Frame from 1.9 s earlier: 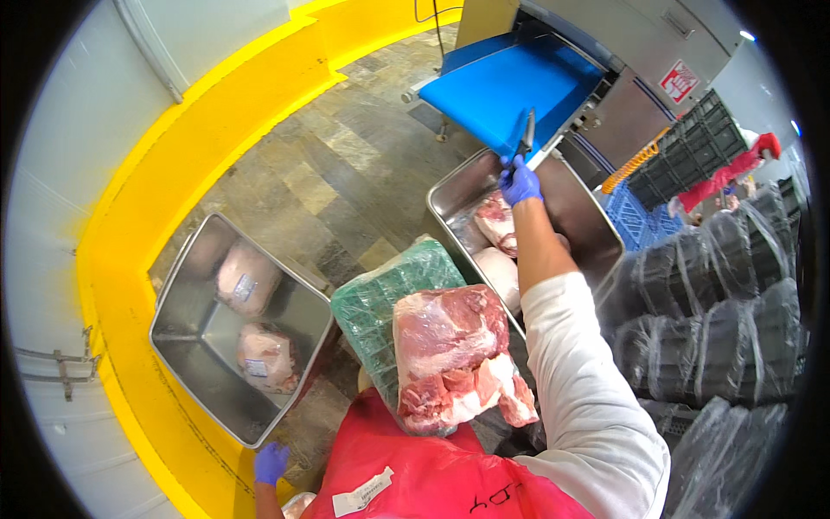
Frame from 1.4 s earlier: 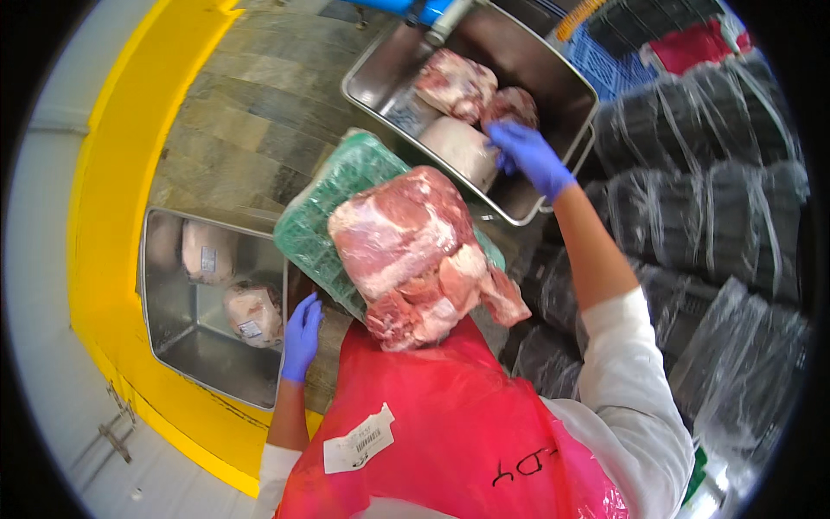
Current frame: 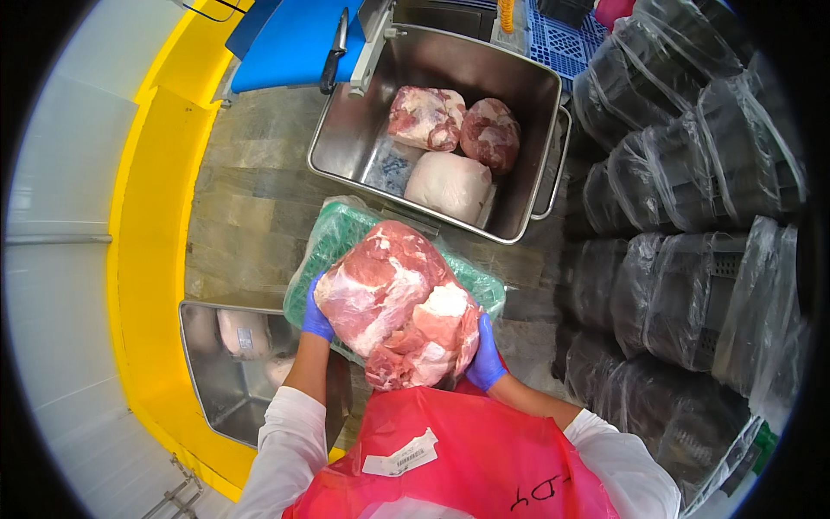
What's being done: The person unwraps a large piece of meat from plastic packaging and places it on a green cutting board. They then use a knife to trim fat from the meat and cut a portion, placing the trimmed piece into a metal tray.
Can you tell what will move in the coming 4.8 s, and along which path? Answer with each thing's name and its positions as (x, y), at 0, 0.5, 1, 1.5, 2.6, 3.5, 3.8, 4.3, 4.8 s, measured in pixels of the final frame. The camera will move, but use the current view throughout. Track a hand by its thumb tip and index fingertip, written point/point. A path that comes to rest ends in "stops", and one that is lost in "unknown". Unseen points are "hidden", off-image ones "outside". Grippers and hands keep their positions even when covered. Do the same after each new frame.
large unwrapped cut of raw pork: (398, 305) (433, 279) (392, 135) stops
left hand: (320, 274)/(340, 268) (332, 259)/(358, 247) (318, 243)/(331, 239) (348, 447)/(333, 451) (374, 464)/(374, 463) (339, 464)/(342, 462) (309, 462)/(314, 463) (304, 464)/(307, 464) (309, 495)/(314, 494)
right hand: (484, 315)/(460, 308) (525, 257)/(493, 248) (429, 216)/(401, 229) (524, 305)/(521, 313) (522, 325)/(527, 318) (411, 295)/(420, 282) (401, 300)/(413, 288) (340, 159)/(352, 157) (346, 65)/(369, 58)

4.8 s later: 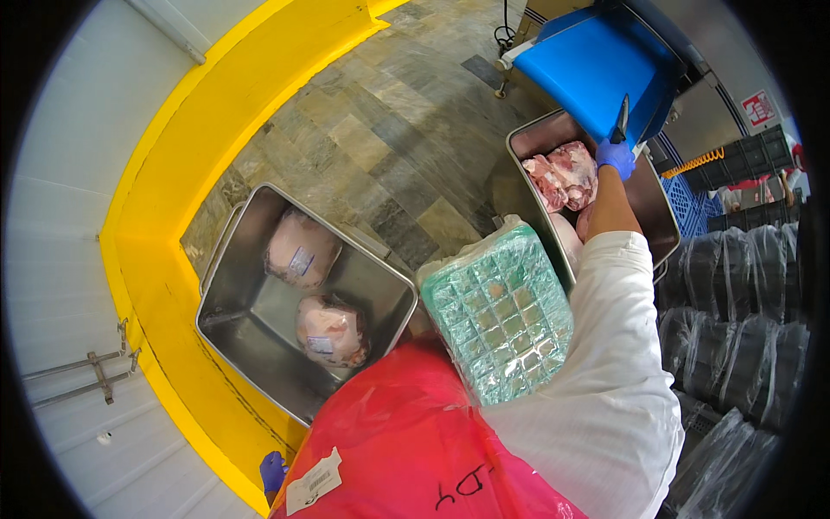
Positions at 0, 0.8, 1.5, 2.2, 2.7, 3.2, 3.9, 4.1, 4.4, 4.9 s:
black-handled knife: (620, 123) (470, 146) (372, 290) (388, 287) (377, 294) (374, 303) (353, 295) (420, 178) (454, 239) (588, 162)
left hand: (279, 450)/(280, 450) (286, 439)/(289, 438) outside outside (340, 512)/(344, 512) (335, 511)/(340, 512) (291, 434)/(296, 434) (282, 419)/(287, 419) (284, 410)/(289, 413) (283, 428)/(287, 431)
right hand: (606, 138)/(619, 147) (477, 192)/(483, 186) (392, 302)/(398, 294) (388, 295)/(396, 294) (376, 301)/(380, 302) (371, 322)/(373, 322) (361, 309)/(380, 303) (414, 243)/(429, 243) (451, 262)/(463, 261) (565, 204)/(578, 200)

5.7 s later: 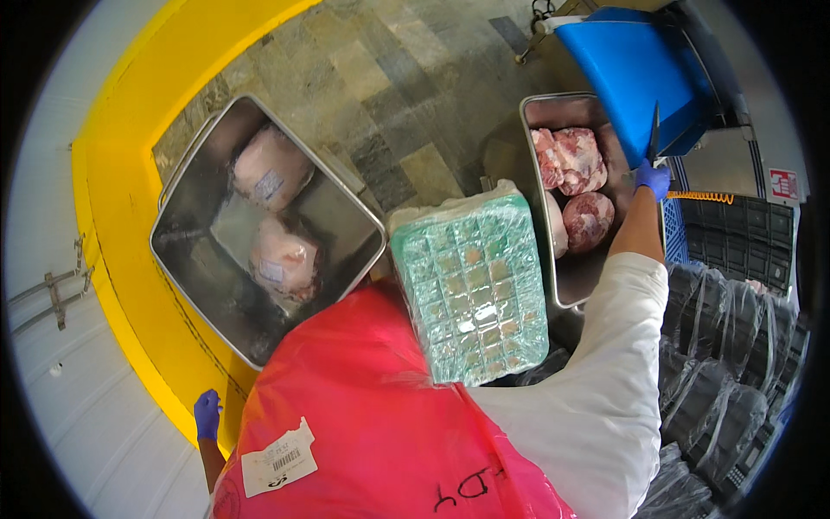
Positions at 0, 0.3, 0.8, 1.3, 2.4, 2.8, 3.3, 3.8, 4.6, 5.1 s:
plastic-wrapped green crate: (471, 288) (471, 288) (471, 288) (471, 291) (503, 264) (508, 261) (496, 281) (480, 315) (470, 274) (477, 295)
left hand: (213, 394)/(216, 395) (230, 392)/(230, 390) (220, 347)/(223, 348) (384, 257)/(382, 224) (405, 186)/(394, 175) (403, 191)/(399, 186) (413, 200)/(415, 198) (441, 276)/(432, 240) (416, 241)/(398, 193) (424, 280)/(407, 225)
right hand: (645, 156)/(657, 163) (590, 162)/(610, 160) (507, 372)/(505, 384) (486, 372)/(478, 374) (564, 347)/(567, 348) (579, 333)/(582, 336) (554, 372)/(554, 378) (468, 390)/(472, 394) (469, 361)/(477, 358) (475, 380)/(479, 377)

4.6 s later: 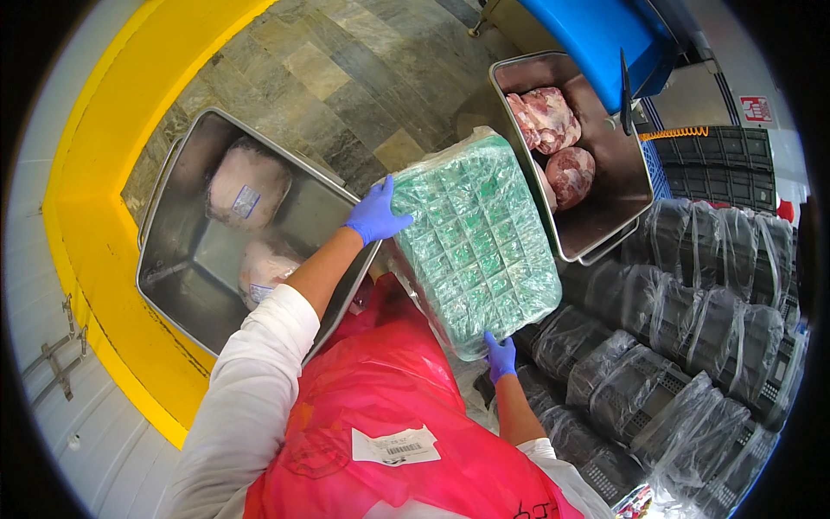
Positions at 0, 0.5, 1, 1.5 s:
plastic-wrapped green crate: (476, 244) (487, 265) (492, 247) (484, 249)
left hand: (415, 221)/(387, 177) (431, 259)/(402, 207) (431, 241)/(403, 190) (284, 313)/(270, 300)
right hand: (487, 334)/(494, 330) (497, 353)/(499, 349) (509, 333)/(514, 330) (452, 266)/(467, 235)

